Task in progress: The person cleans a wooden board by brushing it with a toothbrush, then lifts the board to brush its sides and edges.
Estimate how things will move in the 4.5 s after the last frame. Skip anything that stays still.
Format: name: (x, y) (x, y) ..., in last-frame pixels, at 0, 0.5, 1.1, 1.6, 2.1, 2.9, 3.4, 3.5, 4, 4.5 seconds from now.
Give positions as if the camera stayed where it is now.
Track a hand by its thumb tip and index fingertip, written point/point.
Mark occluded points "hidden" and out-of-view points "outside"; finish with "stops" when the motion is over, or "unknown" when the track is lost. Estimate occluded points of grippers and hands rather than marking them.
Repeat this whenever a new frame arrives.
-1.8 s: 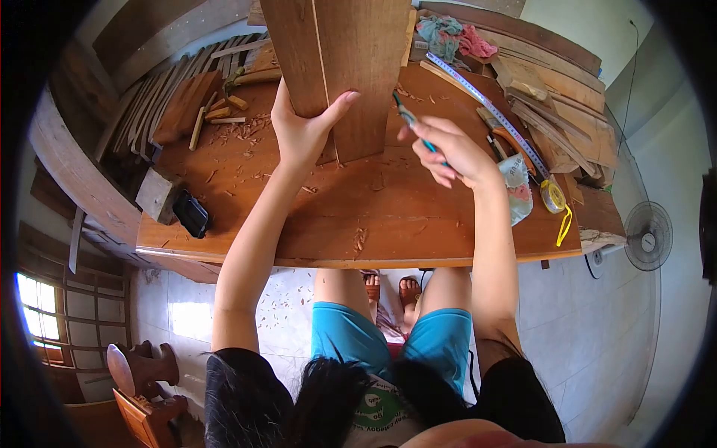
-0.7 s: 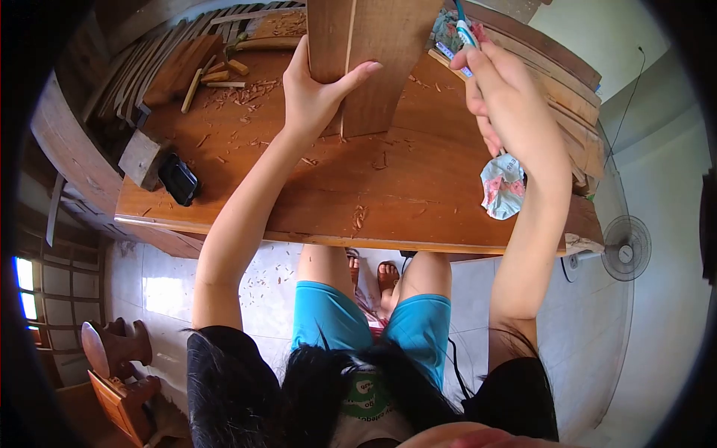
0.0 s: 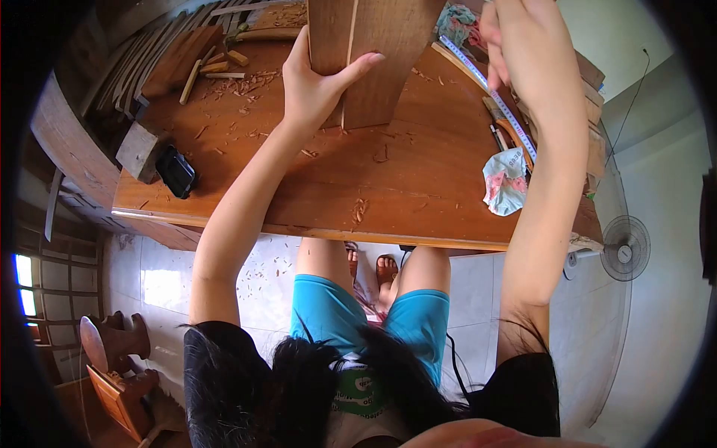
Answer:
wooden board: (367, 34) (371, 33) (376, 38) (379, 36) (375, 31) (380, 35) (392, 26) (392, 27) (380, 29) (381, 28)
teal and white toothbrush: (439, 76) (421, 102) (429, 113) (486, 11) outside (486, 14) (499, 46) (520, 20) (465, 14) (506, 12)
right hand: outside/(475, 7) (426, 109)/(419, 130) (435, 133)/(430, 154) (492, 26)/(465, 51) (478, 10)/(453, 29) (492, 23)/(458, 40) (488, 59)/(474, 68) (508, 33)/(494, 40) (466, 42)/(462, 38) (490, 32)/(485, 41)

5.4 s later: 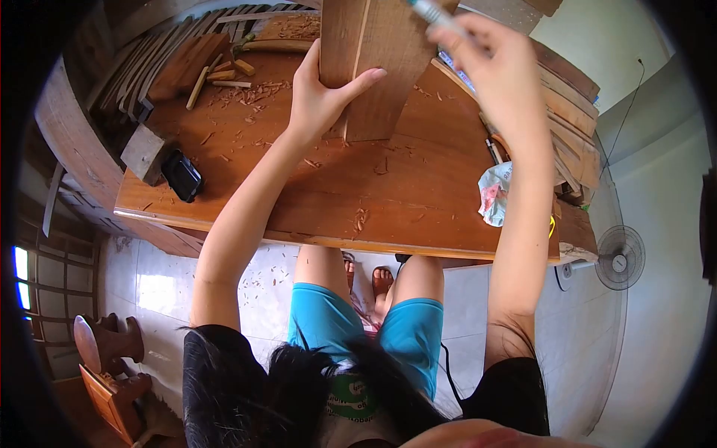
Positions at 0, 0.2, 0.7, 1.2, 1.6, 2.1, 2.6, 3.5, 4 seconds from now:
wooden board: (383, 43) (386, 40) (380, 36) (386, 41) (384, 59) (377, 57) (384, 56) (377, 54) (369, 58)
teal and white toothbrush: (435, 15) (435, 9) (389, 82) (397, 86) (406, 98) (389, 137) (399, 144) (434, 107) (417, 91)
left hand: (381, 75)/(356, 48) (380, 73)/(356, 47) (321, 52)/(337, 41) (323, 51)/(342, 45) (331, 53)/(350, 45) (375, 67)/(360, 54) (387, 83)/(366, 69) (385, 80)/(365, 70) (315, 46)/(318, 77)
right hand: (443, 36)/(441, 31) (437, 33)/(435, 37) (407, 99)/(404, 99) (412, 103)/(414, 102) (418, 119)/(419, 118) (406, 142)/(409, 141) (414, 155)/(418, 149) (432, 127)/(437, 117) (375, 107)/(391, 87)

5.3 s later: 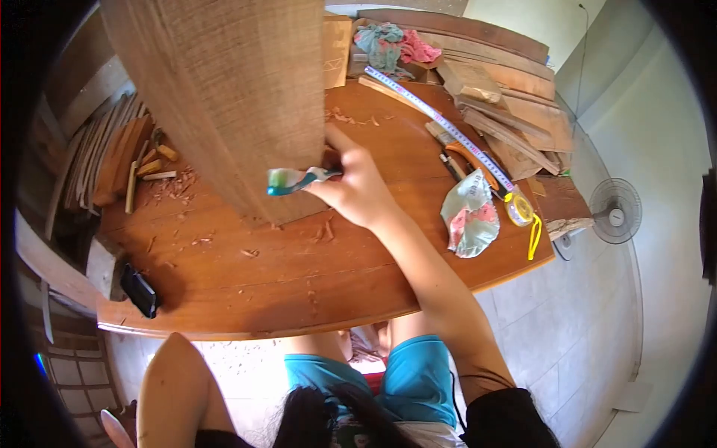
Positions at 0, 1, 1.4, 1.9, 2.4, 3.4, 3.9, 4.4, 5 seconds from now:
wooden board: (241, 78) (253, 18) (241, 23) (251, 17) (249, 22) (238, 32) (237, 40) (245, 46) (243, 48)
teal and white toothbrush: (314, 176) (295, 38) outside outside outside (330, 55) (322, 144) (318, 165) (348, 199)
right hand: (295, 180)/(297, 136) (332, 68)/(322, 69) (233, 19)/(240, 17) (248, 32)/(246, 17) (327, 25)/(319, 46) (322, 110)/(323, 120) (338, 162)/(353, 173) (350, 184)/(352, 179) (385, 190)/(384, 184)

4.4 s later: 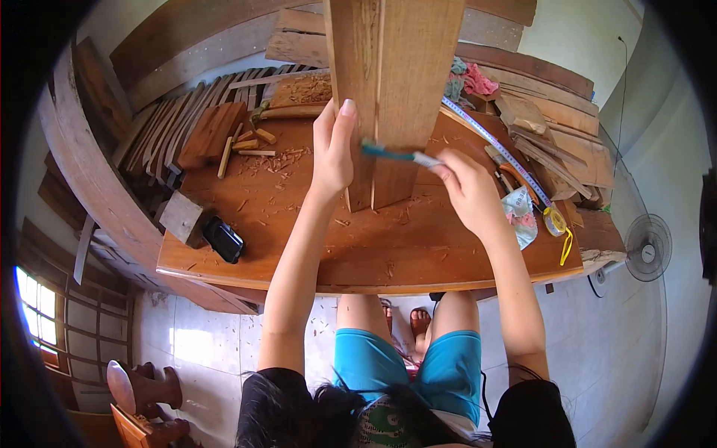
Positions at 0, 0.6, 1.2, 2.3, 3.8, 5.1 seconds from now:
teal and white toothbrush: (417, 158) (429, 189) (457, 187) (459, 54) (427, 199) (444, 139)
left hand: (344, 101)/(360, 112) (344, 100)/(362, 106) (346, 101)/(361, 114) (393, 134)/(367, 82) (376, 114)/(369, 74) (398, 132)/(352, 90)
right hand: (437, 173)/(438, 170) (457, 186)/(456, 181) (418, 181)/(439, 133) (467, 79)/(457, 95) (450, 194)/(463, 196) (419, 153)/(429, 150)

